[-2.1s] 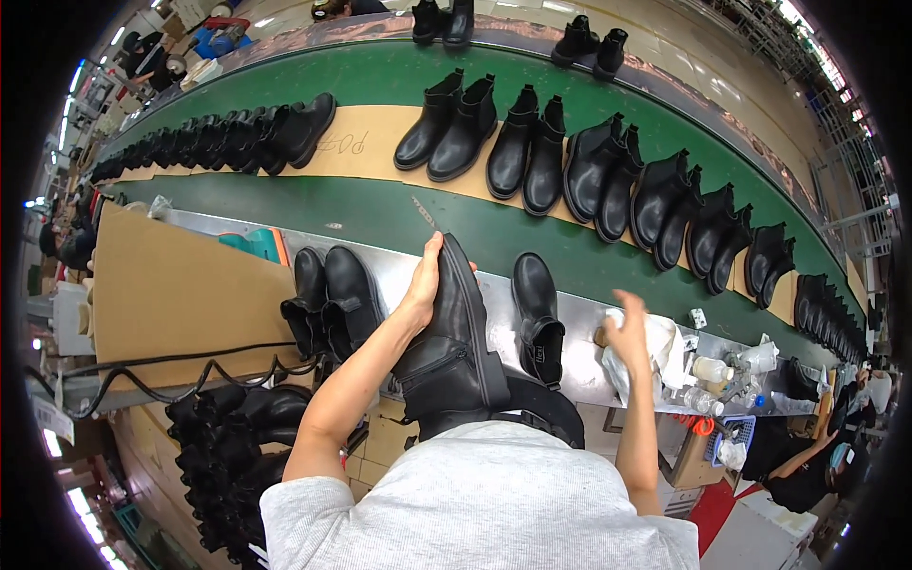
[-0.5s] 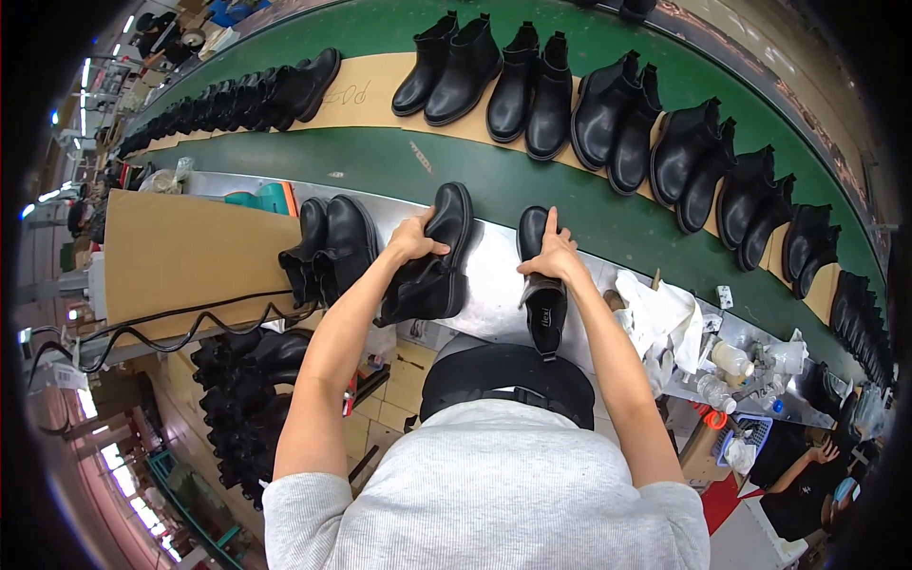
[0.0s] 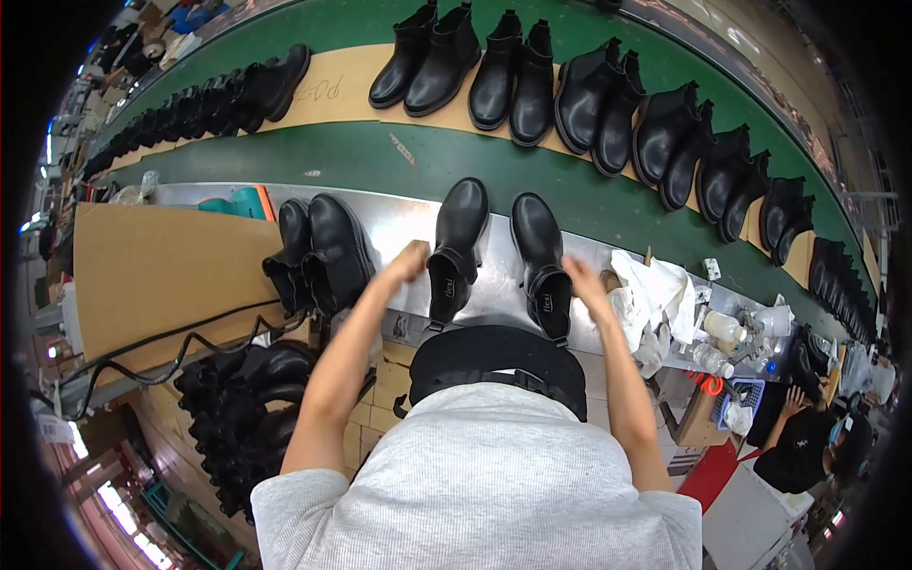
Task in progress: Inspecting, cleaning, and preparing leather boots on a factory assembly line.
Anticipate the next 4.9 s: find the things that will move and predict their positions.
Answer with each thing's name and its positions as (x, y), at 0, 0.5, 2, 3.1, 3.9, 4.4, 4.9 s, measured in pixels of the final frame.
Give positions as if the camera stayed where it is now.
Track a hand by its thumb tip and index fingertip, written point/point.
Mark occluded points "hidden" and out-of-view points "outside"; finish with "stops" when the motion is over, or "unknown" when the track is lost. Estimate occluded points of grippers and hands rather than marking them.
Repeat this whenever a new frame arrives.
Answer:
black leather ankle boot: (456, 249) (479, 185) (430, 255) (429, 226) (322, 66) stops
black leather ankle boot: (542, 264) (535, 191) (555, 272) (478, 243) (350, 72) stops
black leather Chelsea boot: (278, 85) (278, 85) (278, 85) (278, 85) (292, 63) (279, 71) (292, 26)
small brown cleaning brush: (608, 281) (608, 281) (608, 281) (608, 281) (608, 281) (608, 281) (624, 295)
left hand: (433, 238)/(433, 245) (454, 192)/(472, 207) (417, 241)/(433, 214) (443, 285)/(435, 286) (306, 82)/(304, 80) (274, 87)/(261, 95) (253, 29)/(264, 36)
right hand: (564, 254)/(563, 254) (566, 213)/(549, 219) (576, 263)/(564, 233) (571, 203)/(534, 203) (609, 308)/(541, 258) (565, 297)/(570, 297) (620, 316)/(633, 294)

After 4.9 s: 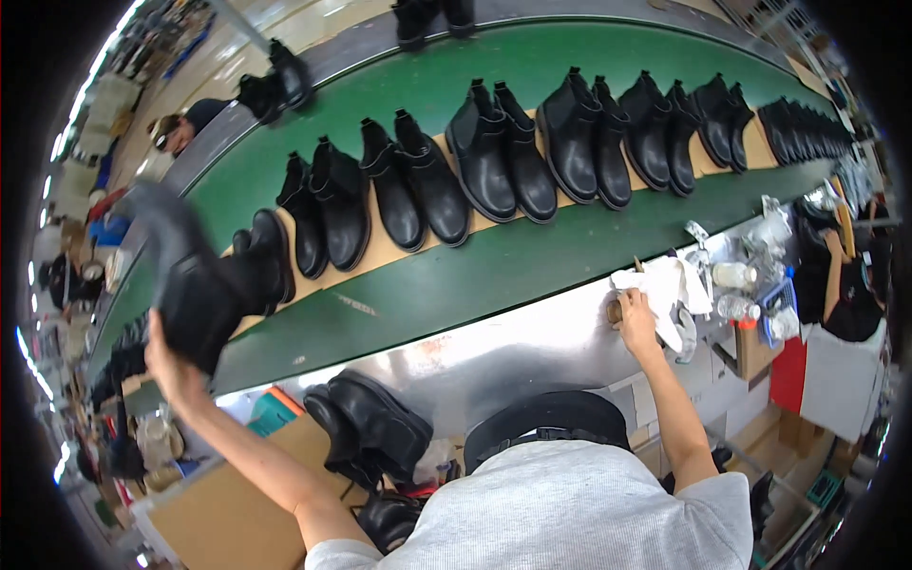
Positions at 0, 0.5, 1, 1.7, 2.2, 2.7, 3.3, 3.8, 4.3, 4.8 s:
black leather Chelsea boot: (190, 282) (517, 379) (509, 386) (515, 374) (508, 368) (513, 370) (313, 342) (206, 301) stops
small brown cleaning brush: (616, 309) (600, 345) (533, 398) (523, 393) (526, 407) (534, 409) (601, 310) (612, 313) stops
left hand: (162, 309)/(174, 302) (448, 375)/(484, 383) (470, 425)/(501, 414) (481, 420)/(510, 436) (488, 417)/(511, 436) (496, 414)/(519, 436) (321, 380)/(346, 418) (193, 302)/(202, 311) (200, 249)/(193, 249) (315, 192)/(314, 195)
right hand: (623, 324)/(623, 300) (607, 326)/(594, 306) (525, 409)/(514, 384) (514, 394)/(514, 365) (518, 392)/(521, 366) (524, 397)/(531, 375) (597, 322)/(608, 292) (601, 340)/(620, 296) unknown

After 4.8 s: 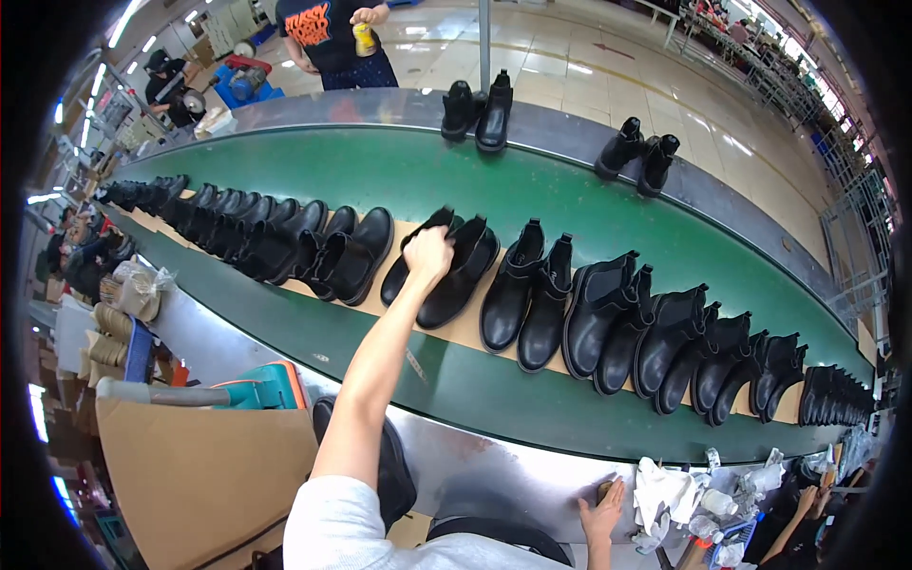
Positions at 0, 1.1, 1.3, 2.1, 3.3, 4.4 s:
black leather ankle boot: (459, 274) (484, 465) (489, 464) (514, 453) (524, 474) (534, 400)
black leather ankle boot: (410, 264) (532, 473) (537, 471) (553, 477) (605, 481) (593, 428)
left hand: (447, 242)/(443, 244) (461, 456)/(476, 462) (459, 453)/(477, 457) (541, 467)/(564, 469) (520, 492)/(528, 466) (504, 423)/(510, 428)
right hand: (582, 505)/(619, 479) (550, 464)/(543, 456) (548, 468)/(549, 449) (611, 466)/(578, 459) (626, 460)/(604, 461) (613, 433)/(588, 434)

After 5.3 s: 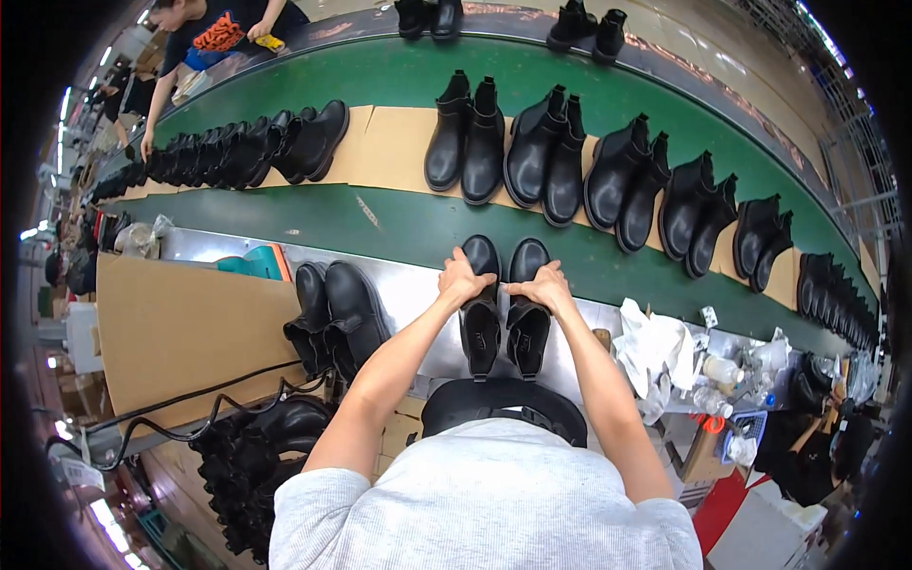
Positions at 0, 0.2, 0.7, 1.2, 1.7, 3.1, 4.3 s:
black leather ankle boot: (479, 304) (467, 306) (467, 323) (471, 329) (487, 313) (460, 296) (368, 136)
black leather ankle boot: (529, 305) (538, 313) (564, 339) (567, 343) (535, 318) (517, 318) (409, 149)
left hand: (494, 281)/(454, 253) (478, 278)/(450, 257) (470, 269)/(486, 249) (468, 275)/(495, 256) (460, 319)/(467, 325) (449, 308)/(439, 298) (370, 161)/(356, 165)
right hand: (508, 293)/(561, 266) (531, 296)/(553, 274) (575, 302)/(542, 280) (572, 295)/(542, 280) (557, 314)/(543, 327) (543, 322)/(532, 321) (593, 295)/(589, 253)

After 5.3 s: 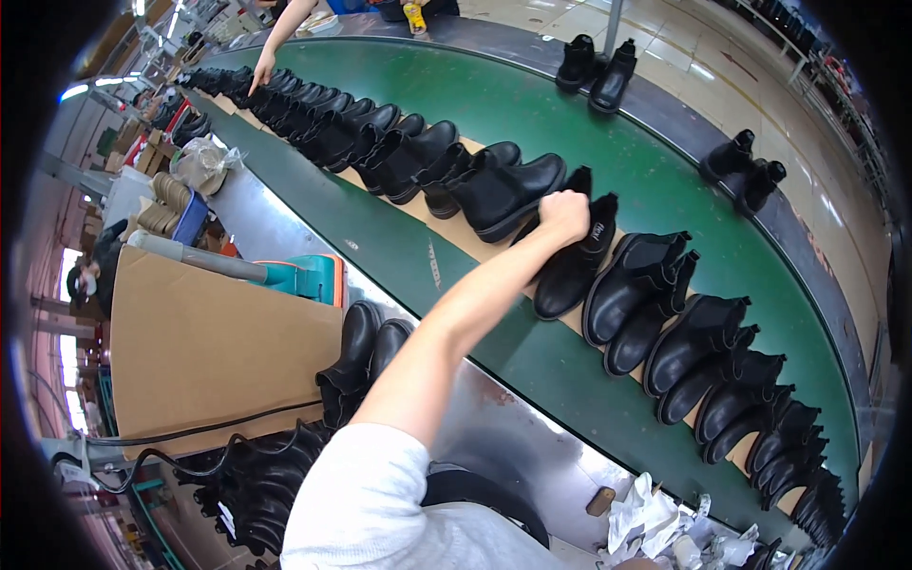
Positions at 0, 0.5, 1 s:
black leather ankle boot: (576, 264) (564, 330) (496, 425)
black leather ankle boot: (549, 221) (569, 388) (541, 446)
left hand: (581, 218)/(578, 216) (553, 386)/(551, 379) (478, 387)/(482, 383)
right hand: (674, 430)/(681, 404) (658, 427)/(661, 398) (650, 504)/(650, 487)

